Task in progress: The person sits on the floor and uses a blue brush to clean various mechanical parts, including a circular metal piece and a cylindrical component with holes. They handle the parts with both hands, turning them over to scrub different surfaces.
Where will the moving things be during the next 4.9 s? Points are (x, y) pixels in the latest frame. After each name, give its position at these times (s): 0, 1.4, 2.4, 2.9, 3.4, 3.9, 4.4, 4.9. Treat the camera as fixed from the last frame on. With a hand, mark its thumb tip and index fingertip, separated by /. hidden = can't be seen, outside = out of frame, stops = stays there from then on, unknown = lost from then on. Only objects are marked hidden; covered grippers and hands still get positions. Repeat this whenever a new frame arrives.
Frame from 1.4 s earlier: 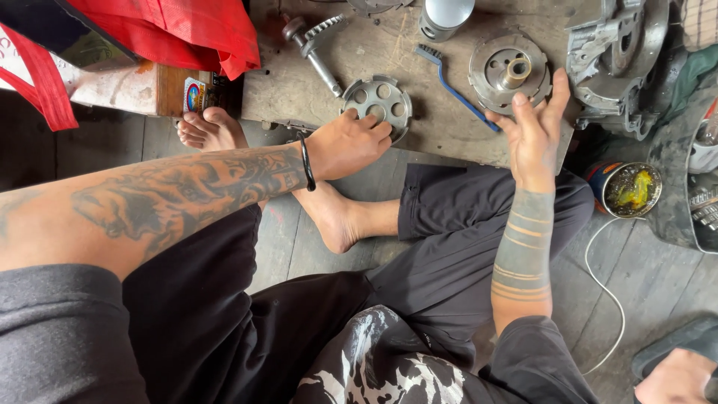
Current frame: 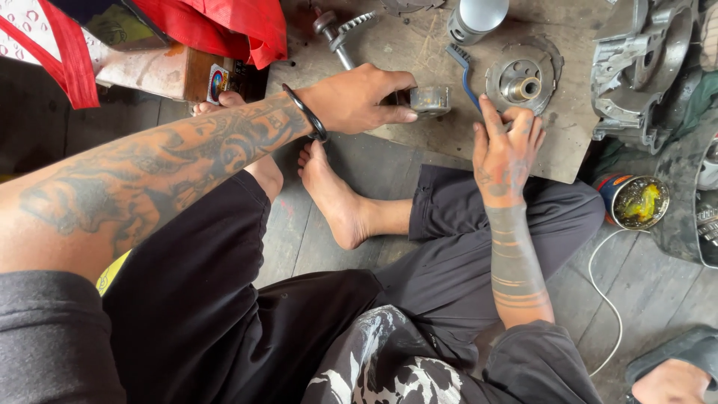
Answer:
round metal clutch hub with holes: (424, 101) (433, 115) (434, 127) (417, 133) (429, 120) (427, 117) stops
blue brush: (470, 90) (478, 108) (478, 125) (499, 133) (478, 134) (484, 132) (497, 122) (477, 124)
left hand: (406, 117)/(404, 104) (426, 132)/(419, 114) (423, 142)/(421, 118) (414, 166)/(413, 143) (417, 139)/(417, 114) (416, 132)/(423, 101) stops
right hand: (479, 126)/(481, 99) (452, 96)/(479, 116) (456, 110)/(474, 130) (473, 111)/(489, 134) (454, 116)/(473, 138) (469, 109)/(481, 130) (474, 102)/(486, 123) (460, 108)/(472, 130)

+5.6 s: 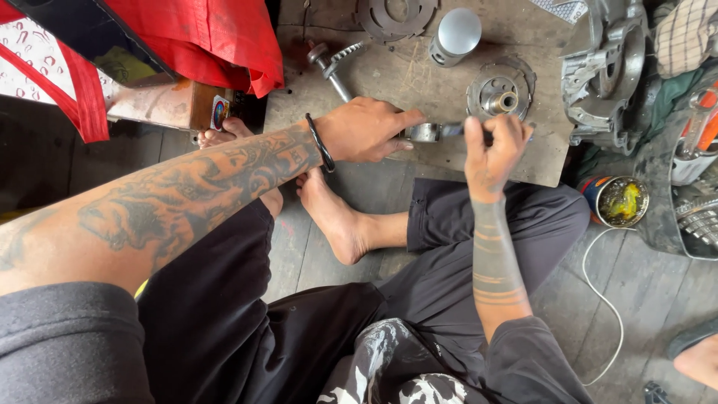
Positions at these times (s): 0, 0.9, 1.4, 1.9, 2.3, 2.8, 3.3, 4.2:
blue brush: (484, 131) (479, 137) (491, 132) (476, 142) (488, 133) (481, 148) (496, 132) (489, 135)
right hand: (462, 117)/(475, 137) (454, 122)/(470, 138) (462, 117)/(477, 133) (445, 130)/(467, 148) (457, 123)/(476, 141) (450, 134)/(473, 149) (465, 120)/(483, 138) (457, 123)/(477, 140)

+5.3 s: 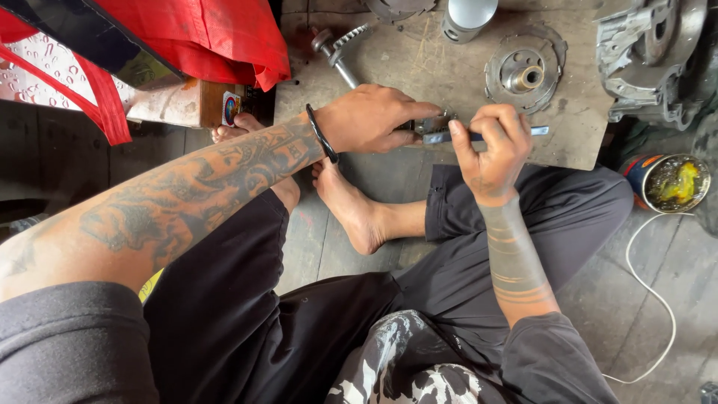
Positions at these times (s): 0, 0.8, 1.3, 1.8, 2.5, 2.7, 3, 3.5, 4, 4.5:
right hand: (456, 116)/(475, 136) (461, 108)/(480, 129) (457, 110)/(477, 128) (446, 119)/(467, 131) (455, 117)/(473, 129) (451, 119)/(472, 131) (455, 117)/(477, 129) (460, 111)/(485, 124) (454, 112)/(478, 124) (443, 119)/(471, 136)

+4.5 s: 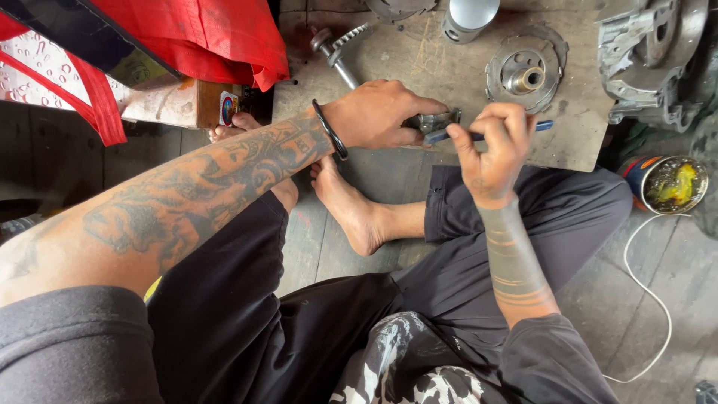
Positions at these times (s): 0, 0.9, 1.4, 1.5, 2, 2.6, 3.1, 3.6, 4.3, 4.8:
blue brush: (487, 132) (489, 131) (495, 120) (495, 129) (489, 119) (488, 126) (492, 119) (509, 115) (505, 118) (514, 121)
right hand: (452, 117)/(479, 134) (460, 115)/(483, 136) (465, 108)/(483, 127) (460, 113)/(479, 131) (455, 103)/(476, 120) (448, 109)/(477, 122) (453, 105)/(487, 115) (463, 102)/(494, 112) (458, 106)/(495, 119) (467, 106)/(503, 123)

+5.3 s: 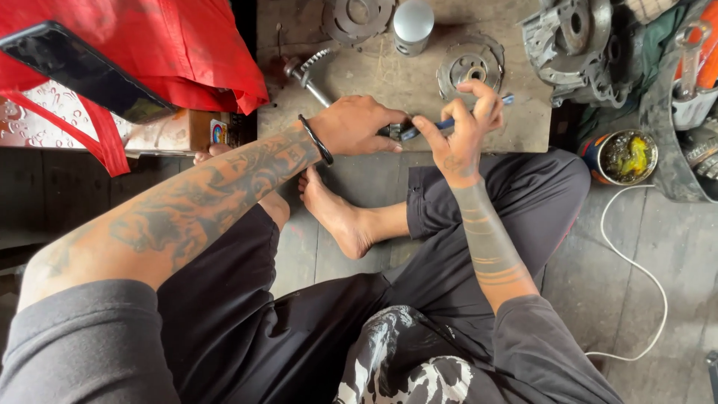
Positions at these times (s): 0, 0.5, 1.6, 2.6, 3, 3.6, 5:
blue brush: (453, 120) (461, 116) (470, 111) (458, 113) (447, 123) (450, 125) (449, 113)
left hand: (394, 151)/(399, 123) (392, 148)/(402, 116) (392, 157)/(394, 123) (389, 160)/(392, 129) (386, 158)/(393, 125) (388, 152)/(395, 118) (381, 144)/(398, 115)
right hand: (419, 114)/(447, 122) (418, 110)/(449, 120) (419, 111)/(453, 121) (415, 108)/(447, 118) (404, 123)/(436, 127) (411, 120)/(441, 127) (415, 108)/(441, 119)

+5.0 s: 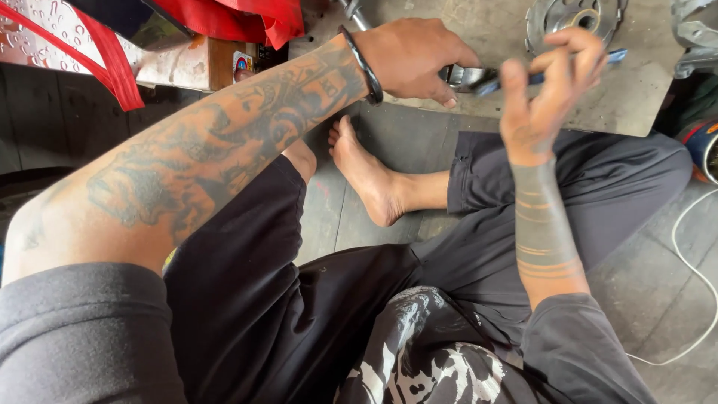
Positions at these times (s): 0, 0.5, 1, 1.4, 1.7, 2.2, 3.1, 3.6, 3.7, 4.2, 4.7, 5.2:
round metal clutch hub with holes: (462, 76) (460, 86) (457, 78) (446, 72) (444, 77) (446, 62) (415, 82) (415, 83) (425, 85) (451, 84) (457, 80) (463, 83)
blue brush: (546, 75) (555, 76) (559, 72) (557, 74) (556, 69) (562, 85) (550, 97) (549, 96) (554, 94) (534, 99) (462, 128) (472, 126)
left hand: (442, 102)/(470, 68) (435, 101)/(460, 76) (434, 96)/(460, 69) (412, 90)/(427, 69) (408, 91)/(425, 70) (416, 78)/(424, 55) (394, 85)/(375, 77) (402, 104)/(464, 106) (401, 116)/(470, 89) (470, 103)/(473, 33) (480, 96)/(473, 23) (447, 126)/(446, 75)
right hand: (504, 62)/(530, 81) (512, 61)/(531, 75) (513, 62)/(532, 78) (508, 61)/(530, 78) (516, 56)/(532, 72) (526, 71)/(541, 88) (518, 90)/(531, 103) (524, 89)/(534, 103) (529, 89)/(537, 102) (493, 101)/(515, 111) (447, 116)/(455, 121) (461, 103)/(463, 128)

